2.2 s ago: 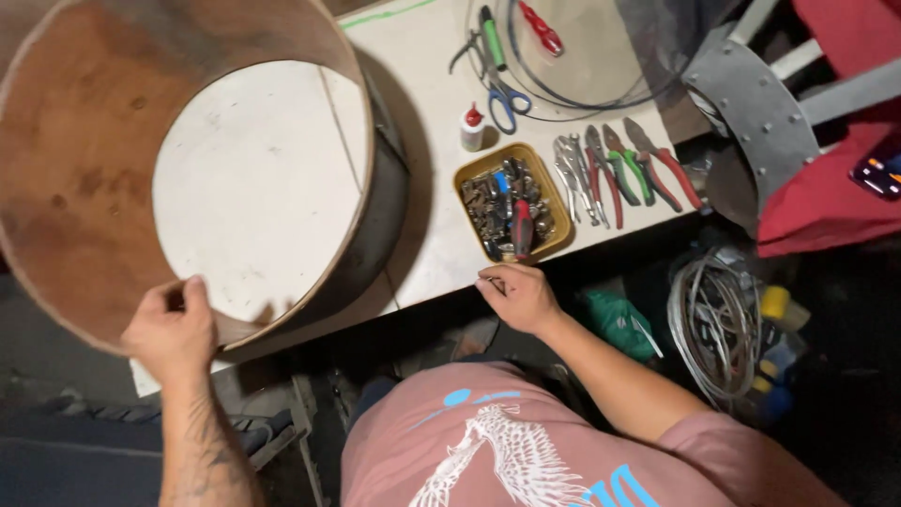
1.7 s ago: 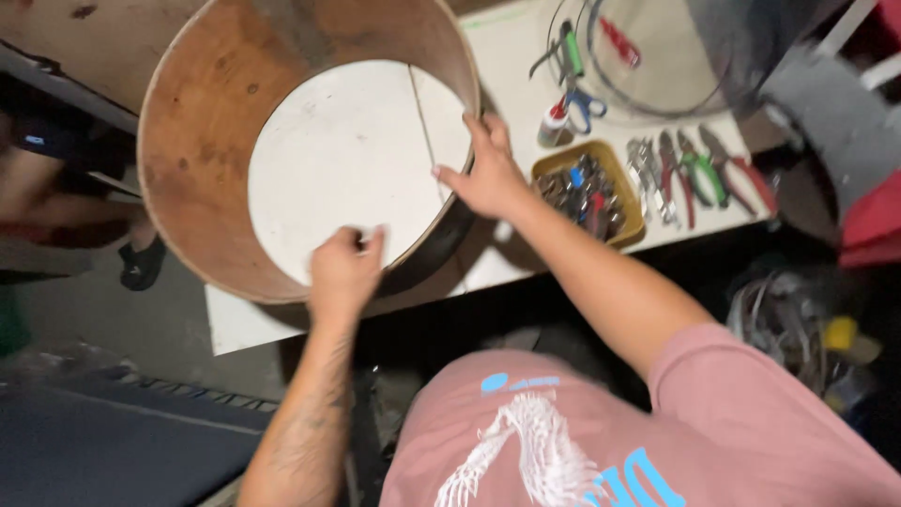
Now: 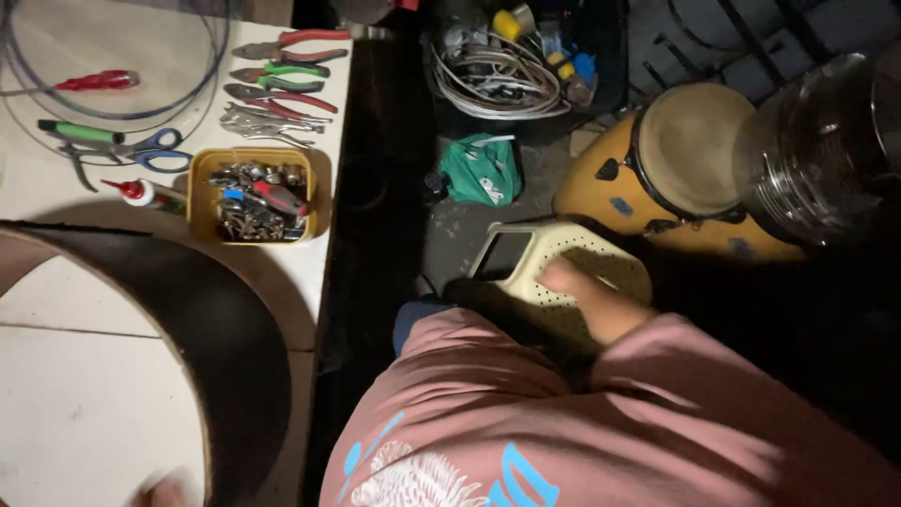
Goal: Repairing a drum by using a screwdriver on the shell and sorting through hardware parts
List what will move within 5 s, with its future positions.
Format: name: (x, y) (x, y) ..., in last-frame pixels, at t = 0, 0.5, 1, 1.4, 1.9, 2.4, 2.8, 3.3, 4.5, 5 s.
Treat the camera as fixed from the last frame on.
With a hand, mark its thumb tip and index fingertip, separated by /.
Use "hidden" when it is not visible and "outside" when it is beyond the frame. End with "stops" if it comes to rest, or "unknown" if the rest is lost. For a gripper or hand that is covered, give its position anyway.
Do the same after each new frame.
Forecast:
wooden drum shell: hidden outside outside outside outside outside (2, 400) (3, 397) (19, 430) (36, 440)
red and black screwdriver: (275, 196) (275, 196) (275, 196) (275, 196) (275, 196) (275, 196) (267, 176) (280, 95) stops
cream perforated plastic stool: (563, 282) (520, 286) hidden hidden hidden hidden hidden hidden hidden hidden
right hand: (534, 286)/(539, 278) (409, 246)/(418, 240) (98, 392)/(49, 325) (258, 286)/(228, 269) (292, 116)/(292, 113) (211, 45)/(205, 49) (274, 197)/(268, 191) (295, 99)/(281, 104) (240, 165)/(225, 196) (196, 154)/(189, 166)

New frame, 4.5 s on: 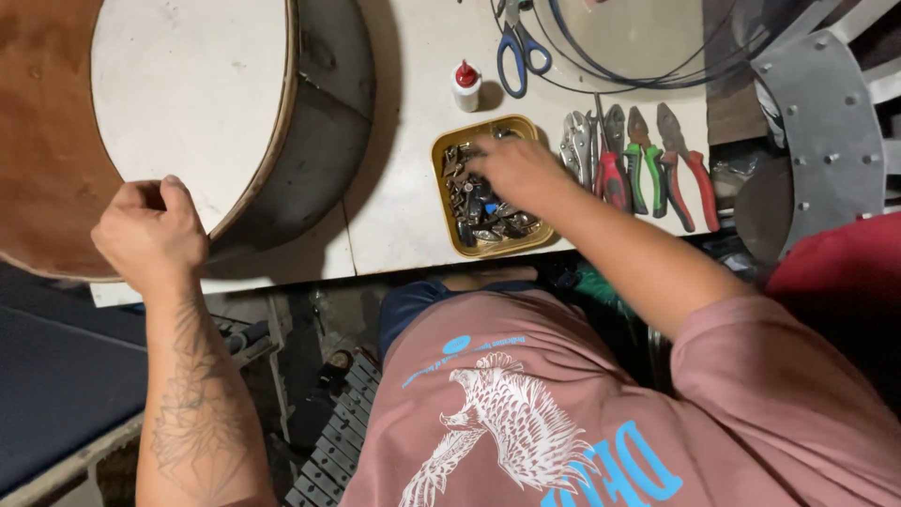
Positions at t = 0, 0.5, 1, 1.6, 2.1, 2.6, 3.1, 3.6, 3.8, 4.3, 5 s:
wooden drum shell: (162, 99) (159, 118) (143, 92) (96, 93) (89, 92) (104, 87) (145, 79) (106, 89) (111, 96) (130, 118) (133, 135)
white glue bottle with red cap: (466, 87) (466, 87) (463, 85) (458, 11) stops
yellow tub of metal hardware: (493, 190) (493, 190) (493, 190) (493, 190) (493, 194) (495, 190) (465, 189) (505, 182) stops
left hand: (164, 178)/(163, 189) (164, 179)/(158, 190) (164, 182)/(160, 193) (157, 181)/(162, 195) (160, 190)/(165, 202) (184, 187)/(177, 195) (174, 183)/(173, 193) (169, 179)/(172, 197) (166, 177)/(175, 199) (174, 201)/(171, 206) (131, 199)/(136, 207)
right hand: (504, 182)/(466, 172) (499, 148)/(486, 137) (446, 112)/(464, 53) (444, 53)/outside (499, 182)/(504, 142) (523, 183)/(535, 139) (517, 186)/(521, 130) (519, 183)/(532, 139) (500, 198)/(505, 167) (511, 193)/(513, 174) (512, 192)/(512, 175)

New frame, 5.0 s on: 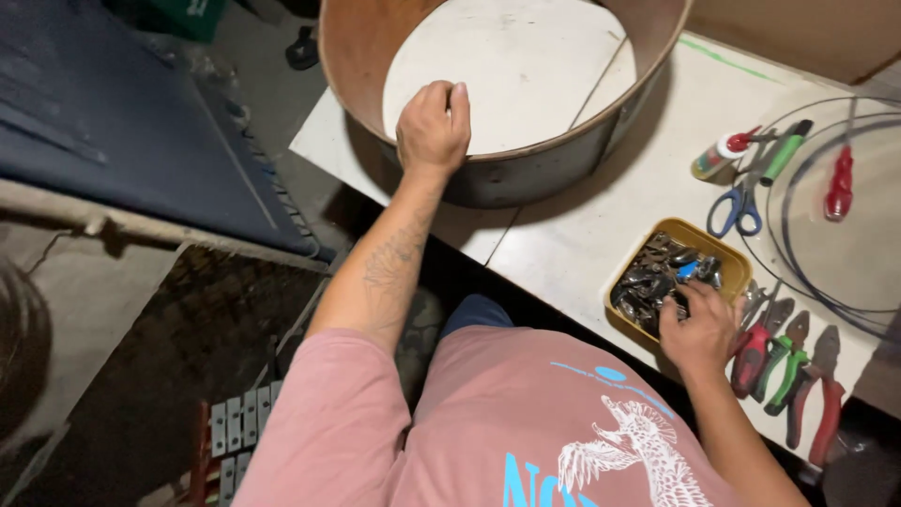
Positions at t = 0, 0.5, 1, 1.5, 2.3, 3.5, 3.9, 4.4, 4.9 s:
wooden drum shell: (500, 70) (495, 56) (491, 34) (522, 64) (506, 64) (487, 61) (495, 59) (489, 66) (480, 61)
chrome drum lug: hidden hidden hidden hidden hidden (684, 280) (716, 301) (667, 309) hidden
left hand: (461, 102)/(449, 109) (462, 161)/(448, 148) (471, 108)/(429, 126) (458, 119)/(412, 131) (461, 120)/(428, 125) (456, 115)/(431, 127) stops
right hand: (668, 298)/(676, 287) (661, 299)/(673, 288) (670, 296)/(682, 285) (724, 373)/(746, 363) (753, 417)/(767, 404) (667, 287)/(674, 287) (722, 310)/(727, 268) (652, 312)/(679, 288) (696, 277)/(674, 243)

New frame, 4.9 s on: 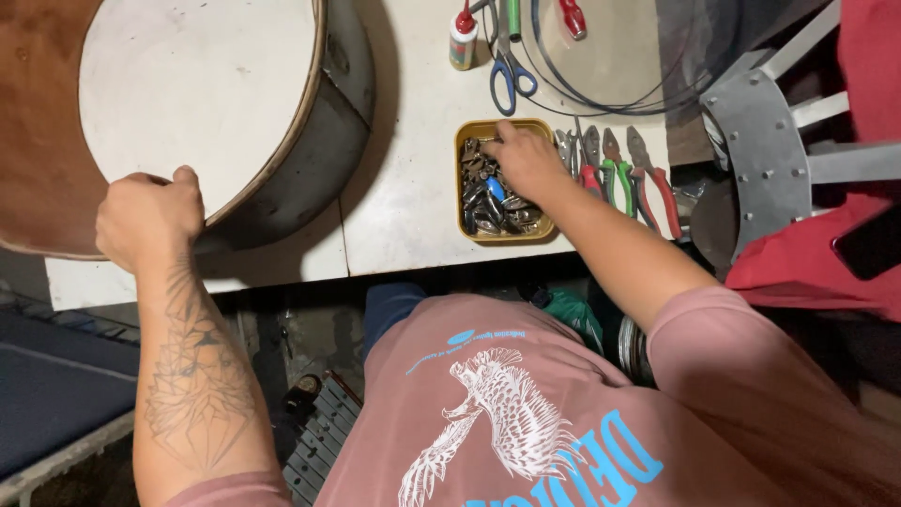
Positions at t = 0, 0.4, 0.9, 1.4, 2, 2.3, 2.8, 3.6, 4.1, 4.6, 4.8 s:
wooden drum shell: (162, 99) (161, 101) (170, 91) (159, 90) (167, 86) (166, 82) (157, 80) (163, 95) stops
chrome drum lug: (497, 145) (521, 144) (510, 187) hidden hidden hidden hidden hidden hidden hidden hidden
chrome drum lug: hidden hidden hidden hidden (555, 157) (499, 197) hidden hidden hidden hidden hidden
chrome drum lug: hidden hidden hidden hidden hidden hidden hidden (532, 174) (511, 192) hidden hidden
drum lug with blue film: (505, 158) (505, 158) (505, 158) (505, 158) (505, 158) (505, 158) (505, 158) (505, 158) (505, 158) (510, 150) (527, 153)
right hand: (518, 164)/(484, 146) (525, 156)/(517, 132) (503, 190)/(498, 171) (517, 150)/(523, 159) (556, 139)/(540, 155) (498, 199)/(493, 198) (526, 154)/(522, 158) (539, 167)/(528, 155) (501, 191)/(504, 190) (514, 153)/(507, 134) (532, 153)/(513, 136)

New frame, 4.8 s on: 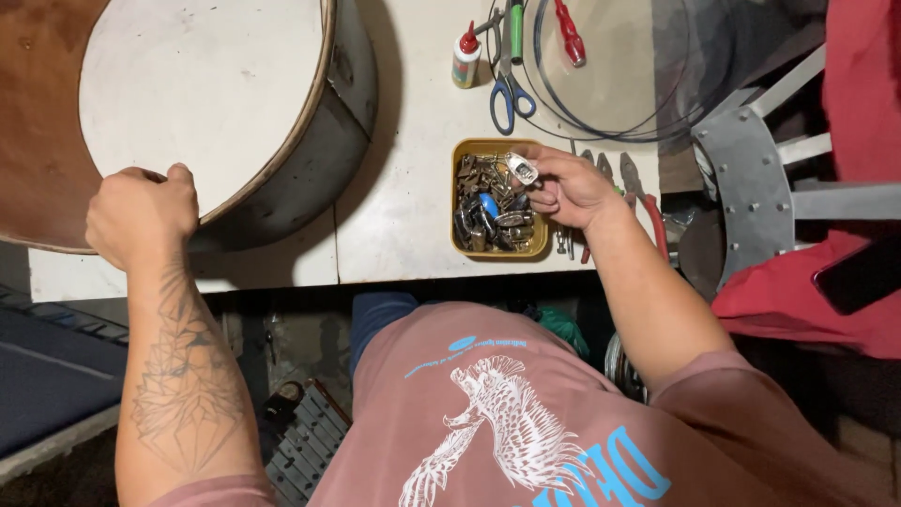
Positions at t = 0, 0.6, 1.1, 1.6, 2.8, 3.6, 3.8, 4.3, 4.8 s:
drum lug with blue film: (522, 170) (502, 176) (488, 179) (490, 176) (498, 160) stops
right hand: (526, 170)/(509, 153) (518, 179)/(500, 163) (495, 182)/(481, 166) (507, 188)/(490, 165) (518, 180)/(515, 153) (491, 193)/(486, 180) (499, 185)/(495, 179) (511, 183)/(510, 176) (503, 198)/(505, 182)

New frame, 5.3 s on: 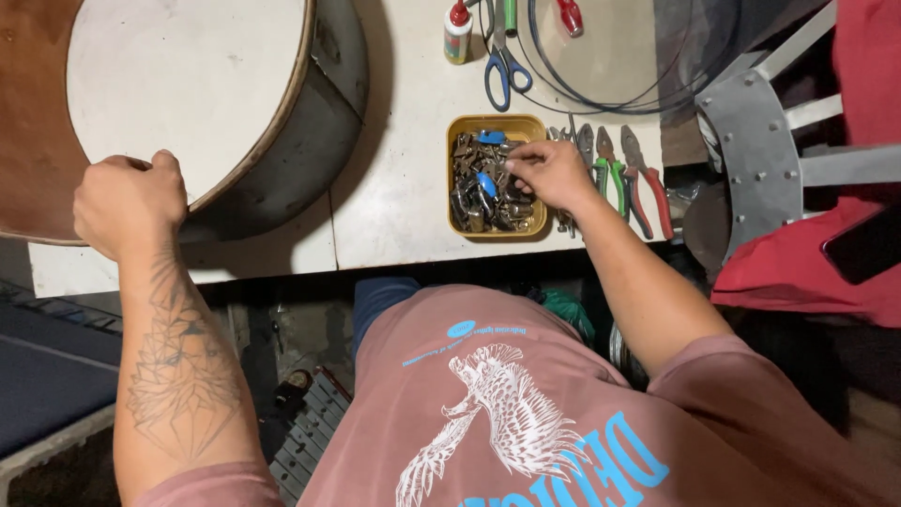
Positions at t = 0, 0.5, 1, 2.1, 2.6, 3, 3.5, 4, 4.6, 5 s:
yellow tub of metal hardware: (497, 176) (497, 176) (497, 176) (503, 162) stops
right hand: (509, 166)/(510, 158) (473, 219)/(467, 190) (483, 217)/(476, 196) (473, 211)/(463, 189) (487, 185)/(473, 161) (491, 193)/(479, 169) (485, 182)/(478, 167) (473, 185)/(470, 175) (472, 178)/(466, 175) (496, 149)/(492, 151)

